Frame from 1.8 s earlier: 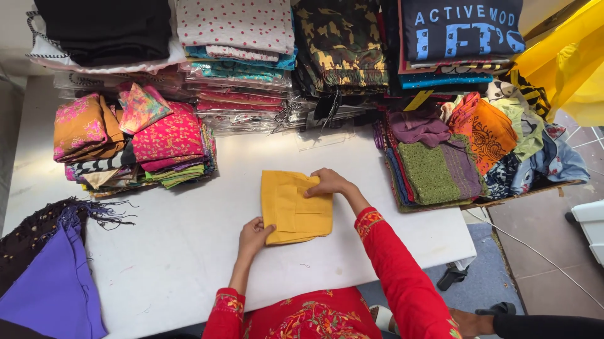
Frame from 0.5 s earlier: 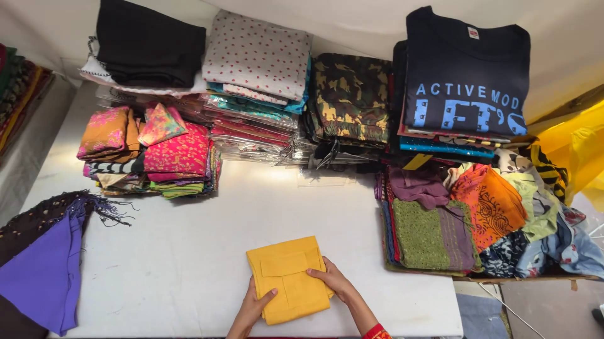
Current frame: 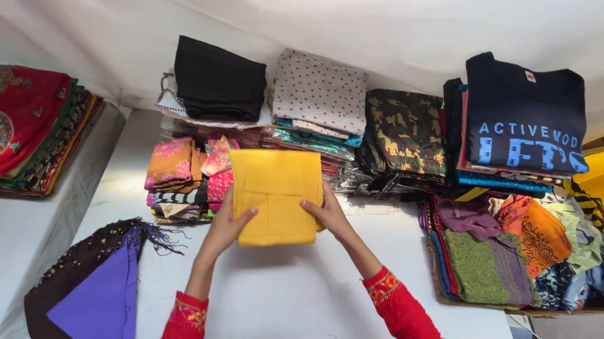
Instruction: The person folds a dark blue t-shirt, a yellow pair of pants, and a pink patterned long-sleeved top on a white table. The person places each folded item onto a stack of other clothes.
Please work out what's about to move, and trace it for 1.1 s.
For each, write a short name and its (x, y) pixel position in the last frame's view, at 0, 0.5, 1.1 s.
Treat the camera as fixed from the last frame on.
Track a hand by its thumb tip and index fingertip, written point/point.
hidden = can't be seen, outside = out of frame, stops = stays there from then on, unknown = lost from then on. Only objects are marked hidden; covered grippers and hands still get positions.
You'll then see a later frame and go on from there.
folded yellow pants: (277, 196) (212, 63) (209, 86)
left hand: (256, 208)/(240, 179) (186, 68)/(169, 39) (213, 80)/(204, 60)
right hand: (302, 200)/(309, 178) (239, 76)/(261, 56) (214, 85)/(219, 64)

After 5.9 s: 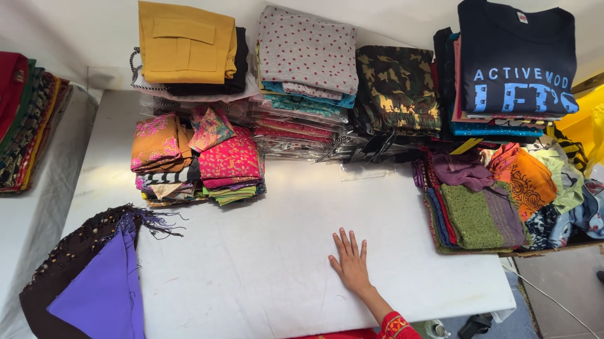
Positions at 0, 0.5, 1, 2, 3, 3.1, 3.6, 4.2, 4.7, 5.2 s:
pink paisley patterned garment: hidden hidden hidden (355, 244) (318, 256) (317, 257) (360, 222) (323, 228) (415, 247) (338, 198)
right hand: (330, 258)/(336, 234) (330, 261)/(335, 236) (326, 270)/(328, 246) (439, 201)/(430, 197) (376, 254)/(380, 240) (364, 257)/(366, 241) (471, 202)/(478, 202) (389, 280)/(394, 276) outside outside

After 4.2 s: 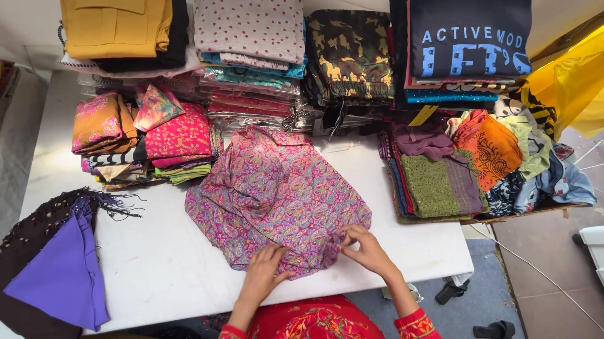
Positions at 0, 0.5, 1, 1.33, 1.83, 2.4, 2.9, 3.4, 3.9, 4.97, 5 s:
pink paisley patterned garment: (278, 202) (368, 216) (267, 167) (268, 193) (277, 231) (287, 228) (293, 214) (293, 226) (290, 210) (285, 233) (285, 233)
left hand: (294, 272)/(284, 247) (271, 282)/(269, 268) (38, 229)/(19, 218) (122, 282)/(116, 279) (176, 288)/(166, 277) (294, 179)/(295, 177) (283, 268)/(278, 249) (240, 310)/(230, 303) (197, 252)/(194, 250) (148, 288)/(161, 277) (144, 291)/(160, 279)
right hand: (344, 250)/(349, 245) outside outside (538, 190)/(547, 190) (501, 190)/(505, 187) (489, 202)/(493, 197) (486, 211)/(495, 201) (509, 205)/(522, 202) (516, 197)/(520, 192) (459, 245)/(464, 237) (459, 246)/(463, 240)

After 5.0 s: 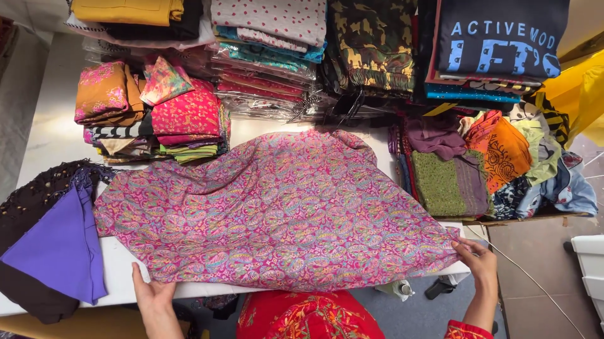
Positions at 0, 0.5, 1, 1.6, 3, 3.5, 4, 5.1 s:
pink paisley patterned garment: (281, 217) (273, 216) (267, 205) (232, 183) (243, 198) (253, 223) (261, 212) (275, 206)
left hand: (135, 262)/(151, 252) (157, 264)/(135, 271) (138, 220)/(157, 207) (133, 245)/(159, 216) (30, 285)/(19, 274) unknown
right hand: (454, 245)/(458, 239) (423, 247)/(436, 254) (423, 204)/(417, 203) (401, 197)/(370, 182) (384, 205)/(385, 200) (400, 258)/(402, 242) (436, 239)/(443, 231) (307, 239)/(312, 221)

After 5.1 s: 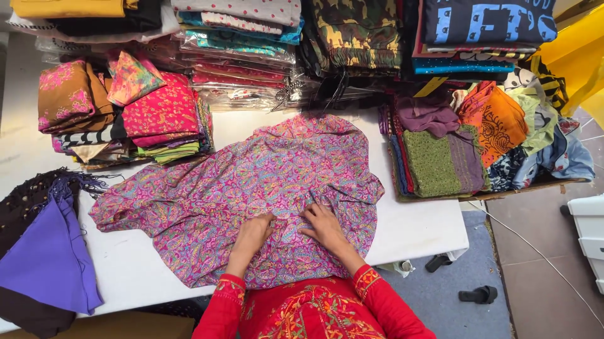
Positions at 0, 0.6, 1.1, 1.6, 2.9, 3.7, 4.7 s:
pink paisley patterned garment: (264, 200) (259, 197) (257, 201) (259, 200) (299, 186) (297, 175) (290, 185)
left hand: (273, 222)/(270, 216) (279, 203)/(273, 198) (286, 199)/(283, 200) (301, 213)/(300, 203) (233, 286)/(235, 270) (180, 253)/(175, 245) (198, 254)/(177, 231)
right hand: (300, 230)/(304, 213) (303, 213)/(309, 204) (307, 201)/(307, 199) (303, 193)/(307, 183) (457, 171)/(467, 171) (509, 149)/(526, 149) (447, 175)/(454, 173)

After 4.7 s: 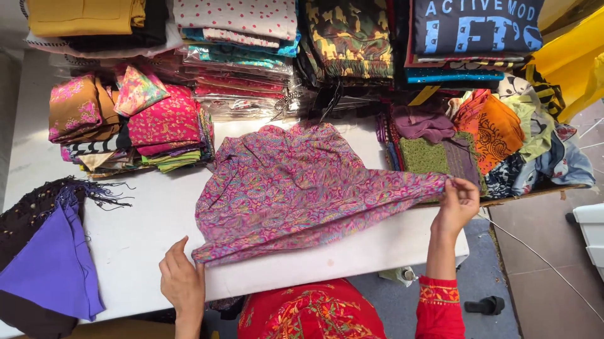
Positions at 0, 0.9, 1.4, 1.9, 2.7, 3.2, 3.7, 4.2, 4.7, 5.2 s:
pink paisley patterned garment: (293, 193) (289, 178) (280, 180) (276, 183) (265, 185) (266, 188) (264, 188) (254, 192) (249, 198) (242, 198)
left hand: (202, 262)/(183, 239) (184, 199)/(182, 190) (208, 241)/(195, 220) (176, 226)/(180, 213) (315, 236)/(309, 215) (310, 227)/(303, 218) (302, 227)/(303, 218) (273, 219)/(274, 209) (143, 264)/(135, 267) (130, 318)/(120, 322)
right hand: (445, 182)/(452, 181) (411, 135)/(417, 129) (428, 152)/(433, 146) (389, 169)/(390, 156) (315, 218)/(315, 209) (315, 223)/(316, 210) (313, 232)/(312, 216) (282, 251)/(282, 230) (304, 232)/(295, 227) (281, 216)/(270, 211)

